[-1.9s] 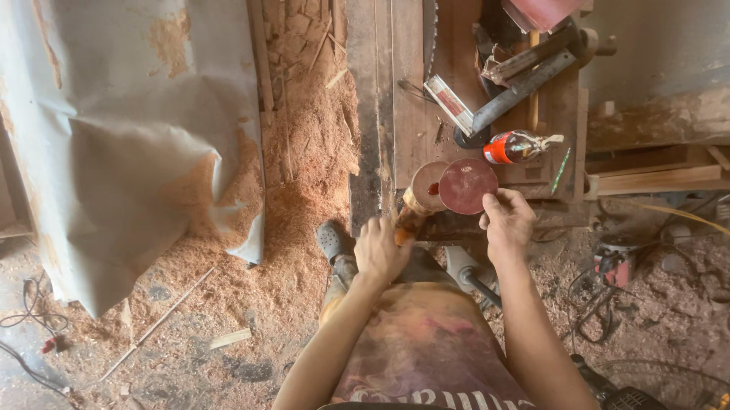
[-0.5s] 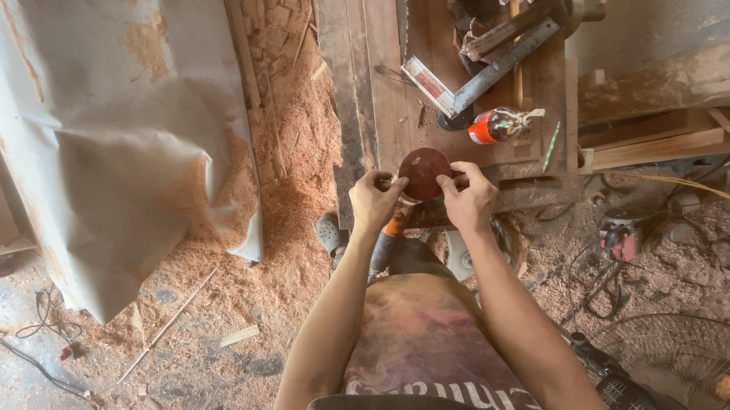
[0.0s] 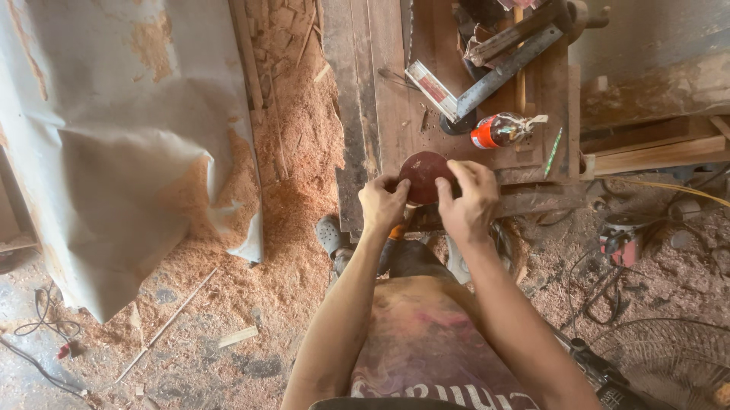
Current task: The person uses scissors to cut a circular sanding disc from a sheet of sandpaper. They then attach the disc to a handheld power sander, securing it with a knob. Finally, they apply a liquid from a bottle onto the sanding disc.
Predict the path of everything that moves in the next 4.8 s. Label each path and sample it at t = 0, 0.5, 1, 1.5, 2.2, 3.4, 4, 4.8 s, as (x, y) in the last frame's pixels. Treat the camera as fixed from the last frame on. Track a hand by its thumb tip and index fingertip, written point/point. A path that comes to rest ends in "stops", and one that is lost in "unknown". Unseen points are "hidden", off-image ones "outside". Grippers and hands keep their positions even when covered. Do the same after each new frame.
round red sanding disc with pale back: (425, 178) (426, 174) (421, 163) (411, 131) (412, 109) (416, 131) (415, 143) (414, 119)
orange handheld power sander: (398, 225) (396, 216) (396, 210) (396, 180) (395, 153) (392, 161) stops
left hand: (405, 180)/(401, 179) (400, 252)/(372, 223) (401, 246)/(376, 201) (417, 210)/(384, 194) (419, 185)/(402, 160) (407, 203)/(386, 180) (411, 206)/(384, 179) (407, 205)/(395, 196)
right hand: (438, 182)/(450, 162) (404, 217)/(422, 169) (399, 201)/(420, 151) (388, 167)/(408, 117) (387, 150)/(408, 101) (384, 176)/(399, 118) (387, 182)/(404, 126) (385, 171)/(412, 118)

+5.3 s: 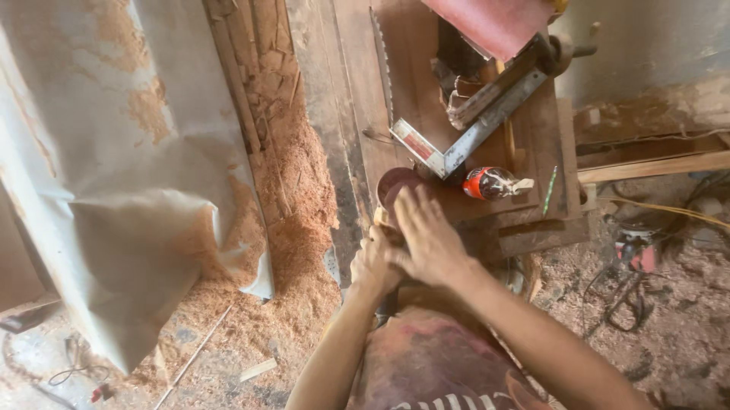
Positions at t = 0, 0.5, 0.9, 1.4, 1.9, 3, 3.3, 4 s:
round red sanding disc with pale back: (407, 202) (398, 190) (401, 202) (403, 180) (399, 199) (392, 190) (402, 191) (401, 208)
left hand: (400, 255)/(375, 233) (407, 257)/(385, 239) (402, 264)/(371, 220) (397, 251)/(376, 236) (401, 259)/(374, 228) (396, 265)/(375, 229) (386, 269)/(369, 234) (394, 260)/(370, 248)

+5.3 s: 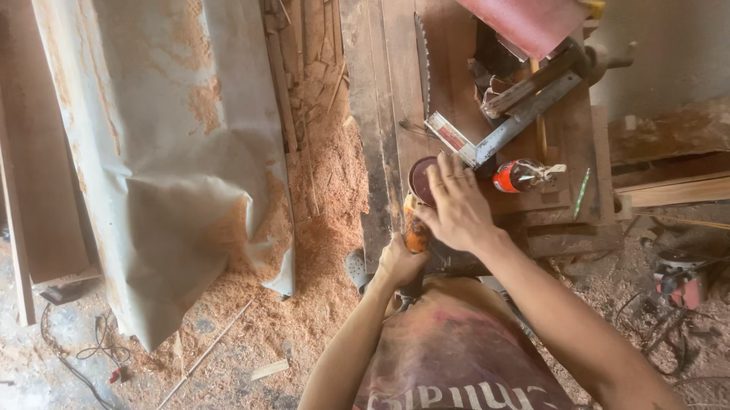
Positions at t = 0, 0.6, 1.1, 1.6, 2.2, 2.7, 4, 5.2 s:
round red sanding disc with pale back: (435, 181) (443, 179) hidden hidden (431, 177) (451, 179) (448, 204) (460, 158)
orange handheld power sander: (415, 222) (403, 223) (375, 235) (384, 234) (394, 232) (399, 229) (396, 234) (408, 239)
left hand: (427, 255)/(401, 245) (429, 251)/(404, 240) (442, 251)/(417, 233) (382, 228)/(352, 205) (433, 244)/(406, 233) (439, 248)/(408, 237) (429, 264)/(398, 247) (428, 264)/(396, 243)
right hand: (418, 213)/(433, 172) (409, 219)/(427, 167) (390, 230)/(398, 180) unknown

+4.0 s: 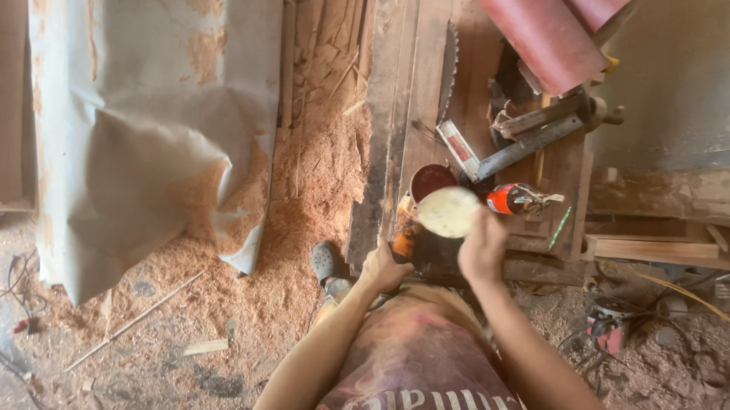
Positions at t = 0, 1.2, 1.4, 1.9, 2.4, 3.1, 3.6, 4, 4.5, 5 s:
round red sanding disc with pale back: (448, 212) (468, 171) (443, 188) (435, 188) (401, 197) (461, 181) (469, 188) (482, 199) (475, 204) (456, 203)
orange handheld power sander: (406, 228) (419, 235) (419, 233) (423, 232) (416, 235) (418, 228) (415, 233) (415, 232) (431, 221) (431, 221)
left hand: (411, 267)/(383, 245) (410, 267)/(381, 241) (408, 267)/(379, 238) (410, 266)/(380, 235) (416, 269)/(383, 238) (410, 268)/(380, 239) (403, 263)/(377, 240) (403, 264)/(372, 233) (406, 239)/(393, 226) (427, 217)/(437, 222)
right hand: (480, 209)/(464, 201) (470, 187)/(467, 174) (440, 208)/(439, 195) (426, 208)/(427, 195) (419, 205)/(413, 196) (503, 182)/(476, 170) (506, 190)/(482, 180) (519, 207)/(497, 193) (515, 213)/(489, 195) (502, 221)/(470, 207)

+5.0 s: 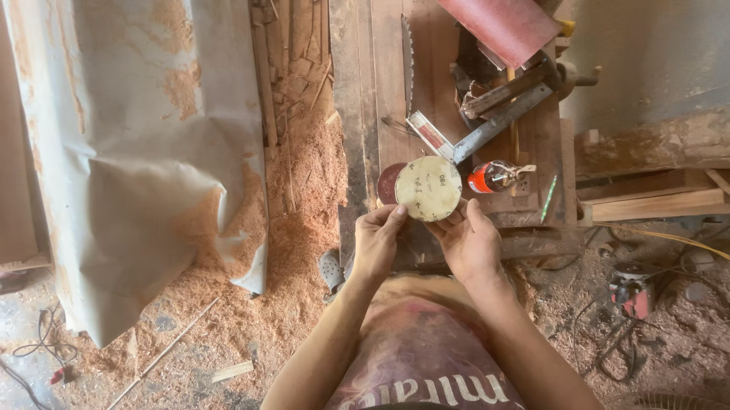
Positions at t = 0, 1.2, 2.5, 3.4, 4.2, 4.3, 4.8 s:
round red sanding disc with pale back: (429, 189) (451, 156) (416, 169) (430, 167) (436, 199) (438, 199) (415, 197)
orange handheld power sander: (389, 199) (381, 225) (392, 210) (400, 207) (395, 215) stops
left hand: (402, 207)/(414, 211) (384, 258)/(355, 231) (388, 263)/(369, 239) stops
right hand: (477, 199)/(445, 190) (447, 173)/(438, 158) (412, 190)/(412, 175) (420, 185)/(420, 173) (474, 193)/(445, 188) (476, 193)/(447, 187) (414, 205)/(413, 189)

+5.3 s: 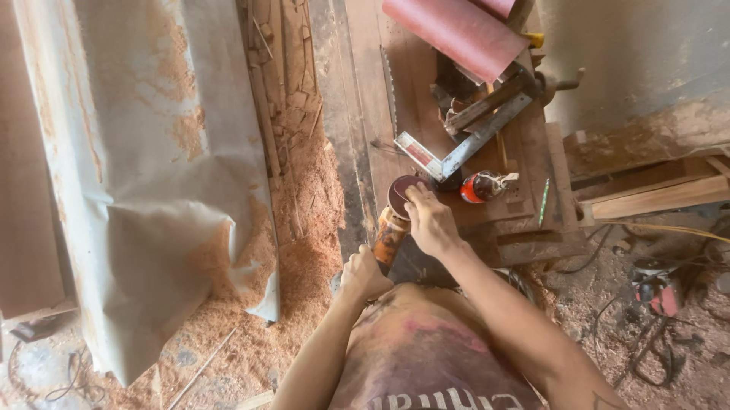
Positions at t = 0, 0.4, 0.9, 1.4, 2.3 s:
round red sanding disc with pale back: (412, 190) (396, 209) (424, 162) (461, 239) (455, 234)
left hand: (381, 282)/(364, 260) (389, 279)/(365, 255) (390, 282)/(363, 258) (392, 282)/(369, 259) (410, 281)/(385, 272)
right hand: (405, 218)/(406, 204) (405, 215)/(400, 204) (427, 185)/(421, 182) (494, 238)/(468, 229) (489, 314)/(483, 326)

